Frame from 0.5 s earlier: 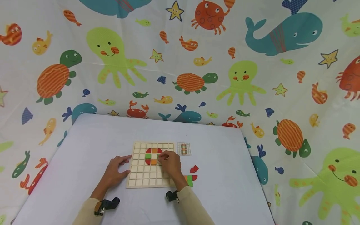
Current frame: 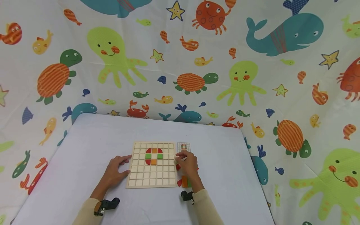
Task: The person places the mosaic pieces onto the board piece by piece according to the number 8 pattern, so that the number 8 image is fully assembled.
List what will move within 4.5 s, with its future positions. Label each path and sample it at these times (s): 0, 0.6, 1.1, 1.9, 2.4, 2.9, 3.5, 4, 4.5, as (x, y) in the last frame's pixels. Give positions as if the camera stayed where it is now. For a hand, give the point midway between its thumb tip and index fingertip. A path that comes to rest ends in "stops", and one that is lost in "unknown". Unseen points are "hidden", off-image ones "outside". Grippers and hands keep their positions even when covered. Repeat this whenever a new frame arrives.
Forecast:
red quarter-circle tile: (178, 167) (179, 167) (180, 165) (174, 162) (161, 160) stops
right hand: (172, 157) (175, 168) (178, 165) (172, 162) (158, 161) (155, 161) (156, 162) (170, 160) (191, 163)

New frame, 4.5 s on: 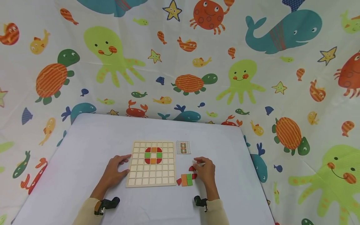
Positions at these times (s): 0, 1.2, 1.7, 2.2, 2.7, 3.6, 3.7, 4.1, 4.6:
red quarter-circle tile: (195, 167) (196, 167) (188, 163) (170, 162) (153, 164) (146, 168) stops
right hand: (190, 162) (193, 167) (186, 162) (168, 161) (151, 163) (144, 167) (144, 167) (146, 167) (163, 167)

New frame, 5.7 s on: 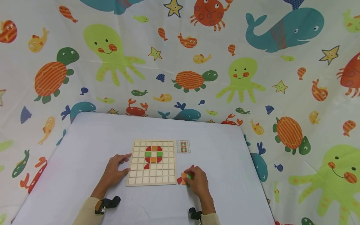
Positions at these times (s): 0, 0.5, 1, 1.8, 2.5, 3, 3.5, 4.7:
orange square tile: (184, 176) (183, 175) (173, 169) (153, 166) stops
red quarter-circle tile: (192, 166) (192, 166) (192, 166) (192, 166) (192, 166) (192, 167) (192, 168) (178, 162)
right hand: (181, 177) (182, 176) (171, 170) (151, 166) (152, 164) (170, 167) (190, 168) (175, 164)

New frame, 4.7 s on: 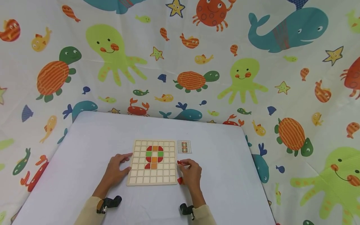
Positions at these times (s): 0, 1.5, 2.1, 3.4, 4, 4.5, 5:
red quarter-circle tile: (179, 162) (159, 166) stops
green square tile: (190, 178) (190, 178) (190, 178) (190, 178) (191, 178) (189, 175) (177, 169)
right hand: (176, 164) (154, 168) (155, 167) (186, 179) (187, 180) (187, 176) (175, 170)

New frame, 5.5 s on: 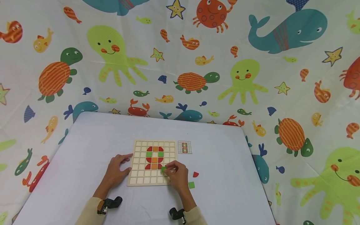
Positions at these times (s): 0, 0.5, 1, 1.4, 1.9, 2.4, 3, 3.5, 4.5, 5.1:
green square tile: (164, 169) (153, 171) (151, 170) (148, 172) stops
green square tile: (192, 185) (192, 185) (192, 185) (192, 185) (192, 185) (192, 185) (191, 185) (191, 185) (192, 184) (181, 176)
right hand: (161, 169) (151, 170) (149, 170) (146, 172) (145, 173) (152, 172) (180, 178) (187, 185) (190, 185) (179, 177)

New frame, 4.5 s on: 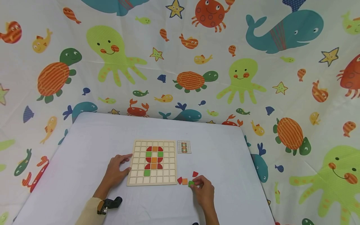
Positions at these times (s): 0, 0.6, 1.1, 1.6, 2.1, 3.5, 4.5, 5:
green square tile: (191, 183) (181, 175) (162, 173) stops
right hand: (189, 184) (179, 176) (161, 172) (157, 172) (158, 171) (176, 181) (177, 179) (178, 177)

